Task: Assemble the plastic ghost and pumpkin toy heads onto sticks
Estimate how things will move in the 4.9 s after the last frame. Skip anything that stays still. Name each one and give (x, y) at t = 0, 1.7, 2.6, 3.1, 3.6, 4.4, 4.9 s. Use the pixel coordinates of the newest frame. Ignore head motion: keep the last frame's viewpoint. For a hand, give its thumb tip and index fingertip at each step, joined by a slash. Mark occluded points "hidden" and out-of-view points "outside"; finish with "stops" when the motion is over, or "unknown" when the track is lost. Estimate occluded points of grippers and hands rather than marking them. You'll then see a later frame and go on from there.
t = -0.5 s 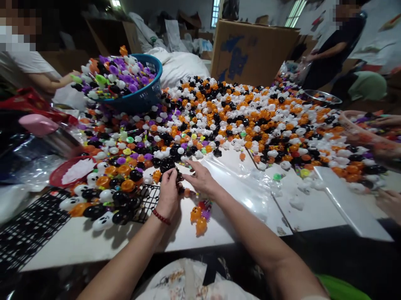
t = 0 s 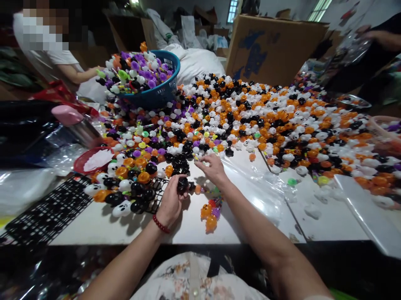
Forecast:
black toy head: (182, 185) (195, 175) (193, 171) (201, 177) (202, 186) (207, 195) (214, 176)
stick with orange collar: (252, 156) hidden (220, 177) (214, 180) (216, 185) (216, 196) (225, 179)
left hand: (185, 180)/(189, 179) (196, 176)/(198, 179) (193, 173)/(193, 167) (199, 174)/(203, 173) (201, 179)/(204, 182) (207, 183)/(206, 194) (194, 177)/(196, 179)
right hand: (197, 162)/(199, 164) (249, 155)/(248, 155) (216, 182)/(213, 166) (214, 185)/(207, 170) (219, 186)/(213, 181) (214, 197)/(211, 197) (226, 181)/(222, 181)

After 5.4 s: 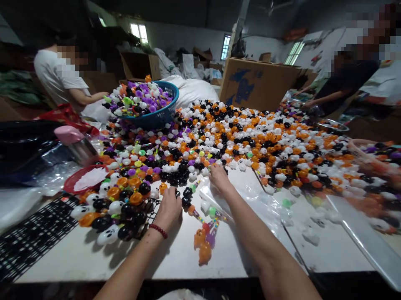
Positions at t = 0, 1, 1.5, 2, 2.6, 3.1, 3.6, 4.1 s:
black toy head: (214, 192) (222, 184) stops
stick with orange collar: (223, 198) (230, 193) stops
black toy head: (177, 193) (193, 203) (198, 210) (199, 214) (200, 218) (217, 190) stops
stick with green collar: hidden (208, 203) (208, 210) (206, 213) (204, 218) (223, 193) hidden hidden
orange pumpkin head: (163, 188) (163, 188) (163, 188) (163, 188) (163, 188) (164, 185) (180, 187) (186, 199)
left hand: (177, 196)/(179, 190) (192, 197)/(194, 200) (198, 203)/(198, 212) (199, 200)/(199, 211) (197, 205)/(200, 216) (174, 190)/(170, 184) (182, 185)/(182, 185) (186, 189)/(187, 197)
right hand: (211, 172)/(207, 170) (207, 206)/(209, 202) (207, 213)/(207, 213) (205, 213)/(204, 214) (203, 218)/(203, 223) (223, 193)/(221, 190) (213, 172)/(214, 170) (203, 198)/(199, 198)

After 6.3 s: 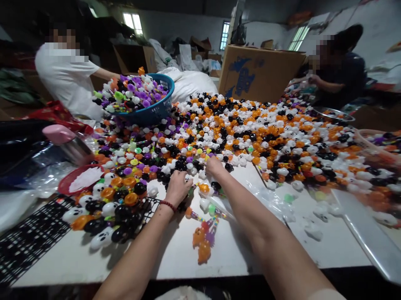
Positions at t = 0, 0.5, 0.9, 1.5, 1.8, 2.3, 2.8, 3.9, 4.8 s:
white ghost head: (187, 178) (188, 196) (196, 203) (198, 210) (200, 211) (204, 211) hidden hidden hidden
yellow stick with orange collar: hidden (210, 187) (211, 198) (214, 205) (215, 207) (214, 215) (227, 185) hidden hidden
left hand: (190, 180)/(188, 176) (187, 189)/(193, 191) (196, 193)/(200, 199) (198, 195)/(200, 205) (199, 196)/(202, 206) (201, 197)/(202, 210) (181, 184)/(179, 182) (175, 180)/(182, 178) (173, 179)/(184, 186)

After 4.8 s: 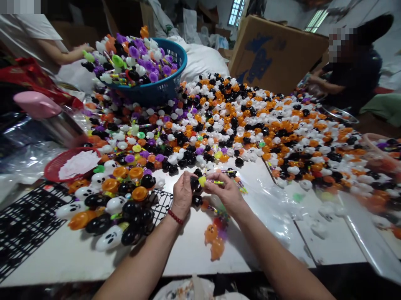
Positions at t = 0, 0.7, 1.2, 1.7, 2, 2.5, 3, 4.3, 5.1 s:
black toy head: hidden hidden hidden hidden hidden (183, 167) (193, 175) (201, 189) (194, 183)
stick with purple collar: hidden hidden hidden hidden hidden hidden (217, 178) (213, 186) (205, 182)
left hand: (187, 172)/(196, 179) (189, 174)/(196, 184) (180, 171)/(185, 177) (186, 173)/(188, 178) (187, 173)/(189, 178) (186, 171)/(184, 166) (194, 177)/(196, 169) (200, 177)/(203, 185) (190, 173)/(195, 181)
right hand: (205, 182)/(208, 180) (196, 188)/(199, 187) (200, 154)/(197, 148) (214, 146)/(213, 146) (199, 153)/(201, 157) (189, 161)/(187, 159) (216, 165)/(212, 173) (209, 188)/(211, 186) (201, 180)/(199, 179)

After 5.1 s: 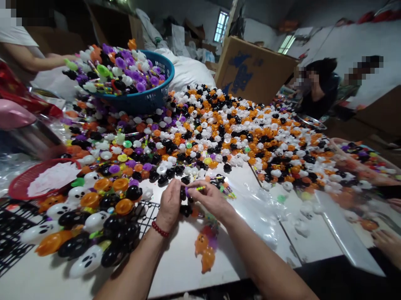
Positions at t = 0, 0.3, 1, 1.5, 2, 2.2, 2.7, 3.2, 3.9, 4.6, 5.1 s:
orange pumpkin head: hidden hidden (175, 181) (179, 182) (183, 185) (184, 186) (184, 188) (181, 187) (180, 190) hidden hidden
stick with yellow collar: hidden hidden (206, 160) (206, 159) (194, 186) (194, 187) (194, 189) (192, 188) (192, 187) hidden hidden
left hand: (179, 182)/(184, 190) (175, 180)/(177, 188) (182, 179)/(176, 175) (185, 183)/(183, 175) (180, 179)/(182, 184) (182, 180)/(183, 184) (185, 182)/(185, 188) (186, 182)/(183, 188) (188, 185)/(186, 188) (168, 180)/(170, 182) unknown
right hand: (190, 189)/(188, 187) (214, 165)/(213, 162) (212, 163)/(202, 155) (209, 162)/(209, 161) (199, 189)/(194, 188) (199, 189)/(194, 188) (198, 191)/(194, 191) (192, 189)/(191, 193) (198, 178)/(197, 183) (172, 170)/(167, 168) (169, 175)/(164, 170)

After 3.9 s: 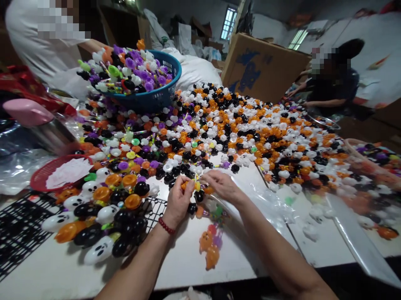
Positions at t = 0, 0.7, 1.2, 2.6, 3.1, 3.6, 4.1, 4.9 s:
orange pumpkin head: (185, 187) hidden hidden (193, 198) stops
white ghost head: hidden (166, 165) (167, 166) outside outside outside outside (166, 296)
left hand: (194, 182)/(192, 185) (175, 177)/(176, 179) unknown
right hand: (204, 176)/(203, 181) (179, 167)/(173, 165) (175, 172)/(171, 167) outside outside outside outside outside/(193, 299)

